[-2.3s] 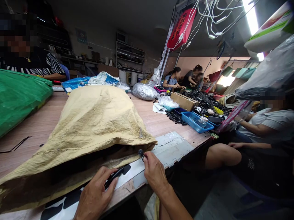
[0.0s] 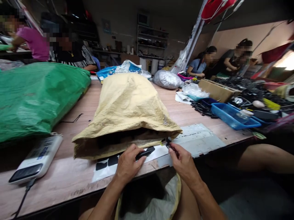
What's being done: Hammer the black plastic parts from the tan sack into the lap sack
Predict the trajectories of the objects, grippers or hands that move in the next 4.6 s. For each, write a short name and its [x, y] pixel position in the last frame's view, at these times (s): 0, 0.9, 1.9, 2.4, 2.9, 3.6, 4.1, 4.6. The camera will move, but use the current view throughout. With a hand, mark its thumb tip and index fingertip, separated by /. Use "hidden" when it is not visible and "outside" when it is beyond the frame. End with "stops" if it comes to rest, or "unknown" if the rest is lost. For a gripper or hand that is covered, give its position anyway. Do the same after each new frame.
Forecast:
small metal hammer with black handle: [170, 146] [157, 154] [164, 142] stops
black plastic part: hidden hidden hidden hidden hidden hidden [121, 138] [139, 151]
left hand: [143, 156]/[145, 152] [143, 158]/[144, 154] [146, 158]/[146, 158] unknown
right hand: [170, 149]/[167, 144] [156, 155]/[151, 148] [166, 142]/[162, 138] stops

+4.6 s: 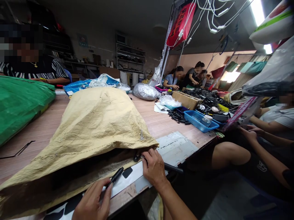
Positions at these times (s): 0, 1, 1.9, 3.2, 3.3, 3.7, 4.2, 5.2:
small metal hammer with black handle: [143, 158] [138, 175] [144, 164] [147, 163] stops
black plastic part: [113, 178] [117, 184] [118, 185] outside outside hidden hidden hidden
left hand: [111, 186]/[111, 182] [120, 186]/[121, 181] [119, 187]/[119, 183] outside outside outside [108, 154]/[107, 151] [117, 177]/[118, 174]
right hand: [145, 159]/[142, 156] [141, 178]/[135, 171] [144, 165]/[140, 159] [146, 162]/[144, 158] stops

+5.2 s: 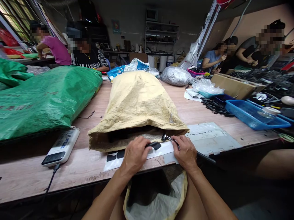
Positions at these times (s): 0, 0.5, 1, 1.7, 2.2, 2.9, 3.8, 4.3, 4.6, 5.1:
small metal hammer with black handle: [175, 142] [175, 141] [167, 149] [172, 143] [173, 143] [174, 142] [173, 141] [174, 142] [172, 143] [162, 151]
black plastic part: [151, 145] [151, 150] [151, 150] [150, 151] [150, 151] hidden hidden hidden hidden hidden
left hand: [149, 146]/[149, 144] [152, 153]/[153, 149] [152, 153]/[153, 150] [150, 154]/[152, 150] [149, 154]/[151, 149] [150, 194]/[154, 186] [148, 132]/[147, 128] [150, 154]/[151, 151] stops
right hand: [174, 141]/[172, 138] [175, 143]/[172, 136] [171, 153]/[164, 144] [172, 143]/[168, 137] [172, 141]/[170, 138] [172, 141]/[171, 138] [172, 141]/[170, 137] [172, 140]/[170, 137] [172, 144]/[169, 139] [166, 153]/[160, 145]

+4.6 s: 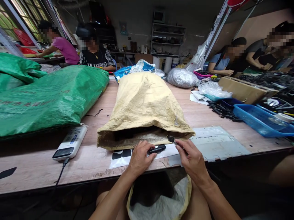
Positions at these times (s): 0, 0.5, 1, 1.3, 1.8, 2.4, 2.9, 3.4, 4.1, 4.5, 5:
small metal hammer with black handle: [177, 145] [167, 153] [168, 149] [175, 143] [176, 144] [176, 144] [176, 144] [176, 144] [175, 143] [172, 148] [169, 151]
black plastic part: [156, 150] [153, 151] [155, 151] [155, 151] [156, 153] [166, 187] hidden hidden hidden hidden hidden
left hand: [154, 154]/[155, 149] [154, 153]/[155, 150] [154, 154]/[155, 151] [152, 154]/[154, 150] [155, 158]/[156, 155] [163, 192]/[167, 188] [160, 205]/[162, 200] [141, 129]/[140, 125] [156, 152]/[155, 149] stops
right hand: [178, 146]/[174, 140] [172, 154]/[165, 146] [169, 151]/[164, 143] [176, 143]/[173, 140] [175, 143]/[173, 140] [175, 143]/[174, 140] [175, 143]/[174, 140] [175, 143]/[173, 140] [176, 143]/[173, 139] [175, 151]/[170, 144] [171, 154]/[166, 147]

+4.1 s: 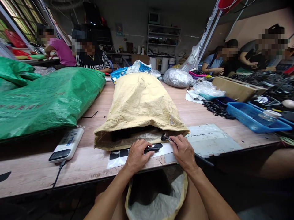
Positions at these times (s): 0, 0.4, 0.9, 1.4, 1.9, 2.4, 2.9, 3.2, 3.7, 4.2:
small metal hammer with black handle: [172, 141] [169, 146] [165, 149] [169, 142] [174, 141] stops
black plastic part: hidden hidden hidden hidden hidden hidden hidden hidden [151, 138] [155, 148]
left hand: [153, 151]/[152, 147] [152, 151]/[153, 148] [152, 151]/[153, 148] [150, 152]/[152, 148] [151, 153]/[152, 147] [157, 195]/[159, 190] [156, 152]/[157, 150] [149, 128]/[149, 121] [151, 139]/[151, 137] [156, 149]/[155, 150]
right hand: [172, 141]/[170, 138] [171, 148]/[166, 142] [168, 151]/[162, 145] [171, 143]/[167, 138] [174, 140]/[172, 137] stops

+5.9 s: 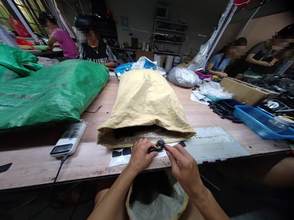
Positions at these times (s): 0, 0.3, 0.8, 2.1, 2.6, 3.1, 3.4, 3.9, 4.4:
small metal hammer with black handle: [166, 150] [162, 151] [176, 141] [177, 142] [177, 141] stops
black plastic part: hidden hidden hidden hidden hidden [147, 147] [157, 149] stops
left hand: [156, 152]/[156, 149] [156, 153]/[154, 144] [156, 154]/[154, 147] [151, 167]/[152, 166] [125, 133]/[126, 129] [153, 152]/[152, 146] [158, 151]/[159, 147] [156, 149]/[156, 145] [155, 150]/[156, 147]
right hand: [170, 154]/[163, 145] [166, 152]/[160, 146] [177, 141]/[174, 138] [176, 141]/[174, 138] [176, 141]/[174, 138] [176, 141]/[174, 138] [176, 141]/[174, 138] [176, 141]/[174, 138] [179, 141]/[175, 137]

